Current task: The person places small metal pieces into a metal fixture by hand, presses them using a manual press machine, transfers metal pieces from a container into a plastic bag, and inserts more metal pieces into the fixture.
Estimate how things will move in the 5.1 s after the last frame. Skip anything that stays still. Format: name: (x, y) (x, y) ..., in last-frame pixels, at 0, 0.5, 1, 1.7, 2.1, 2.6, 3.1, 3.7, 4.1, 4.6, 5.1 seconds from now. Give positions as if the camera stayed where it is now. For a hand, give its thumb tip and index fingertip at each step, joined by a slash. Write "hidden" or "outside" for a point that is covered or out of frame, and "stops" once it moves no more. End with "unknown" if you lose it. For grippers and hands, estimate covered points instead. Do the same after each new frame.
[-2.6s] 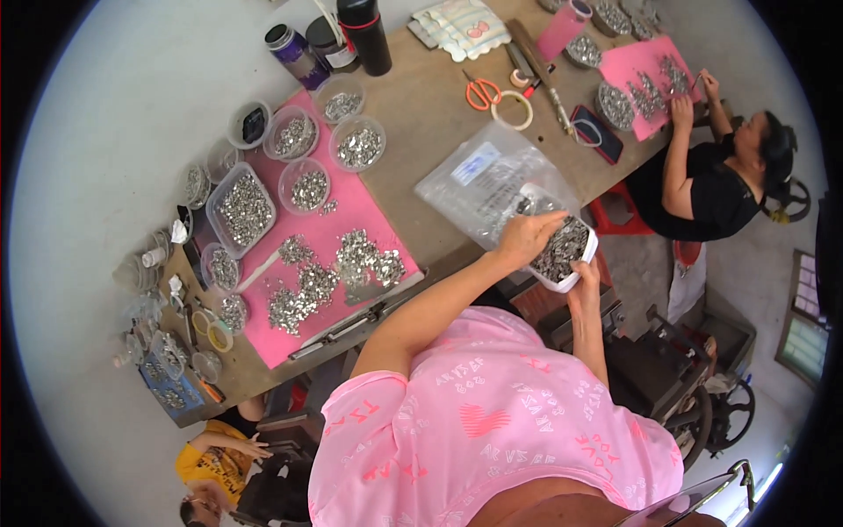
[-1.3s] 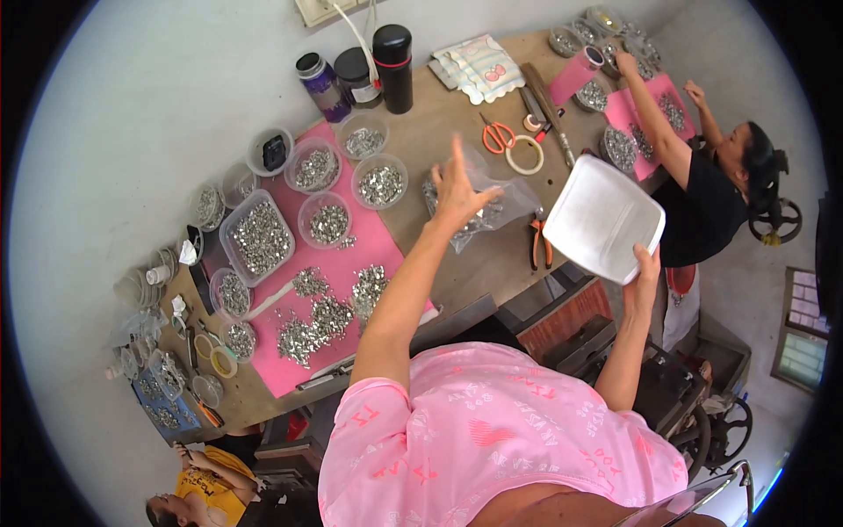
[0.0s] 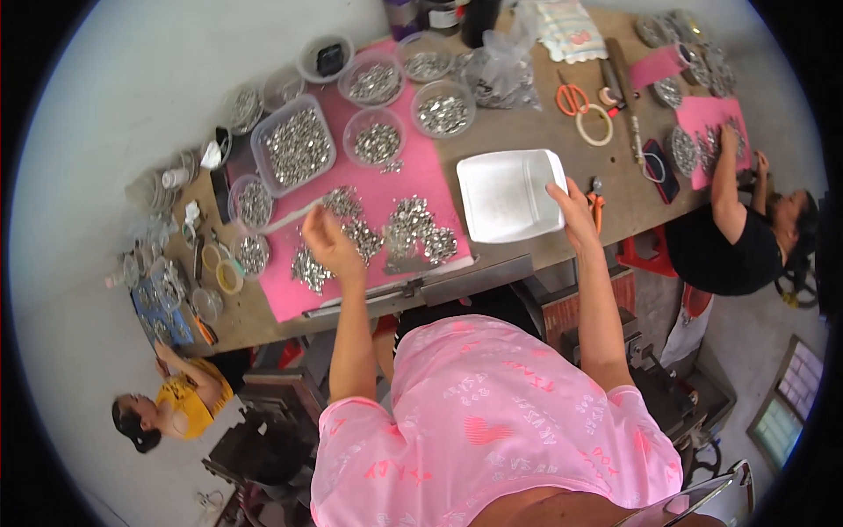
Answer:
white plastic scoop container: (512, 195) (484, 182) (484, 182) (484, 182) (484, 182) (483, 169) (476, 177) stops
left hand: (330, 214)/(315, 205) (285, 325)/(272, 328) (303, 334)/(283, 332) (371, 264)/(360, 251) (372, 300)/(369, 285) (375, 323)/(374, 314) (382, 292)/(369, 281) (386, 287)/(374, 276) stops
right hand: (549, 185)/(550, 174) (567, 194)/(570, 180) (532, 221)/(549, 208) (528, 228)/(541, 217) (530, 213)/(545, 202) (512, 166)/(561, 153) (514, 189)/(549, 175) (452, 247)/(454, 246) (431, 268)/(431, 268) (415, 275)/(414, 273) (420, 285)/(411, 278)

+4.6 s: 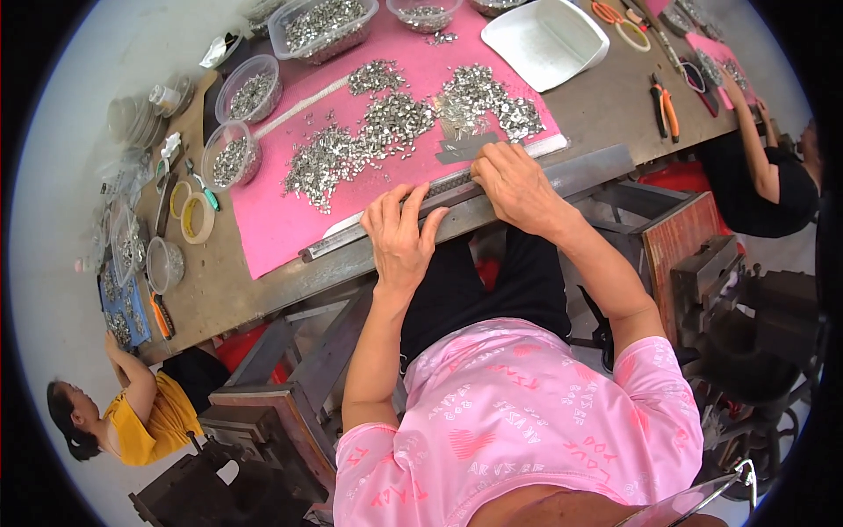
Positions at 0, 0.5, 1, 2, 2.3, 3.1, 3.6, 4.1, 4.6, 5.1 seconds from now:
left hand: (442, 211)/(423, 185) (444, 212)/(425, 186) (443, 209)/(426, 183) (467, 111)/(468, 102) (481, 117)/(480, 108) (434, 156)/(433, 153) (441, 166)/(439, 162) (453, 189)/(452, 182) (466, 182)/(454, 169) (424, 189)/(421, 184)
right hand: (482, 179)/(482, 172) (491, 195)/(479, 178) (493, 195)/(481, 174) (498, 119)/(497, 112) (504, 120)/(502, 111) (490, 112)/(495, 108) (473, 183)/(476, 175) (477, 183)/(476, 173) (501, 122)/(504, 116) (494, 125)/(501, 123)

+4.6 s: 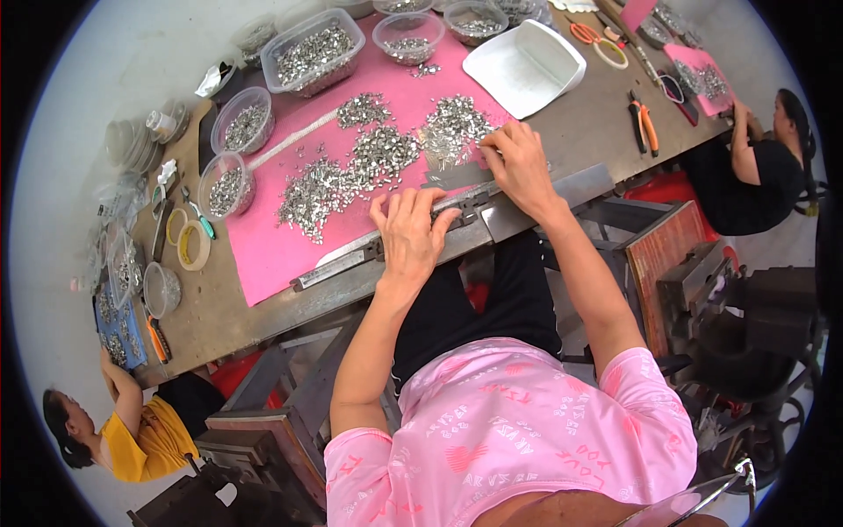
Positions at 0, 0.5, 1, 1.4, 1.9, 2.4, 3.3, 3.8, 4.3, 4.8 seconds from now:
long metal fixture: (433, 220) (431, 222) (424, 226) (425, 225) (422, 224) (420, 224) (419, 227) stops
left hand: (451, 210)/(439, 198) (411, 218)/(408, 214) (413, 218)/(411, 213) (423, 218)/(422, 212) (437, 214)/(428, 205) (406, 248)/(380, 225) (355, 219)/(348, 210) (358, 217)/(354, 214) (372, 224)/(371, 220) (392, 240)/(387, 232)
right hand: (483, 150)/(486, 145) (476, 153)/(483, 152) (440, 212)/(443, 210) (445, 214)/(448, 210) (459, 201)/(458, 195) (466, 207)/(468, 190) (461, 190)/(456, 184) (396, 197)/(395, 194) (411, 220)/(411, 215) (410, 233)/(407, 226)

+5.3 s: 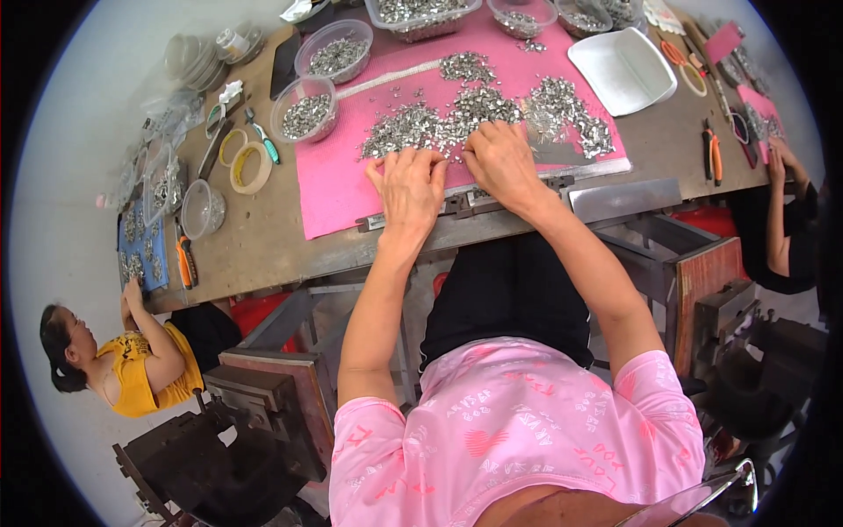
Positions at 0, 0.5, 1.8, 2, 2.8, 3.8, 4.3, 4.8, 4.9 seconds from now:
left hand: (441, 164)/(436, 160) (452, 171)/(449, 166) (446, 164)/(441, 162) (450, 164)/(443, 161) (471, 180)/(471, 176) (451, 154)/(451, 148) (443, 166)/(442, 159) (495, 194)/(496, 186) (496, 193)/(497, 185)
right hand: (466, 153)/(472, 149) (466, 150)/(473, 147) (511, 167)/(514, 162) (506, 168)/(508, 163) (508, 166)/(511, 162) (475, 161)/(476, 158) (460, 159)/(462, 155) (515, 183)/(518, 181) (514, 187)/(517, 185)

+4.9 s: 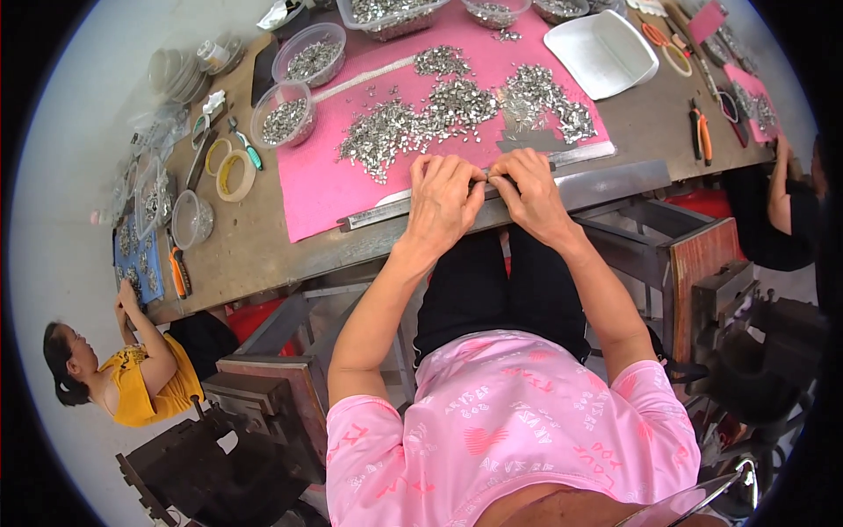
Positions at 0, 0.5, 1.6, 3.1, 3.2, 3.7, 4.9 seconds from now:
left hand: (477, 184)/(477, 177) (480, 185)/(480, 175) (399, 157)/(395, 153) (488, 183)/(486, 175) (490, 184)/(488, 175) (482, 186)/(485, 176) (489, 185)/(490, 176)
right hand: (495, 178)/(497, 175) (500, 173)/(500, 168) (485, 148)/(487, 146) (508, 182)/(511, 173) stops

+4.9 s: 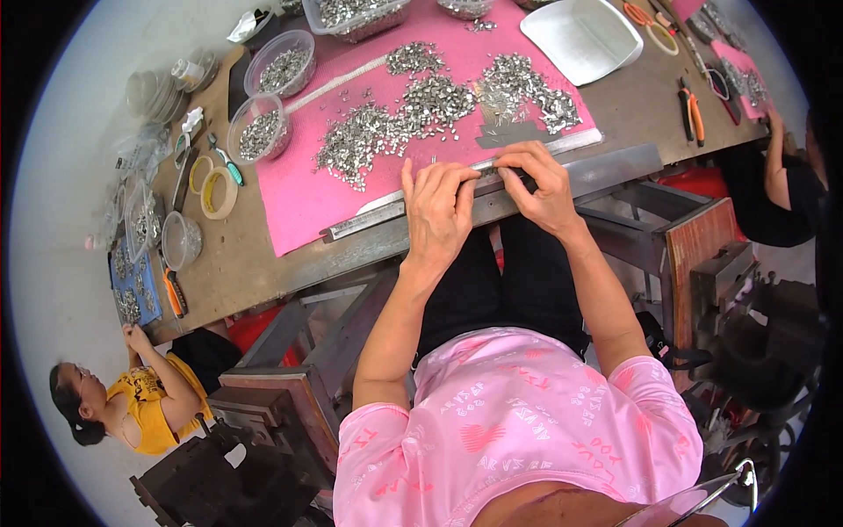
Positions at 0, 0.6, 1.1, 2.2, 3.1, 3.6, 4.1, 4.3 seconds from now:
left hand: (472, 183)/(472, 174) (428, 197)/(413, 179) (429, 222)/(406, 213) (423, 175)/(396, 138) (436, 163)/(434, 157) (433, 170)/(425, 165) (440, 191)/(431, 184) (440, 189)/(433, 183)

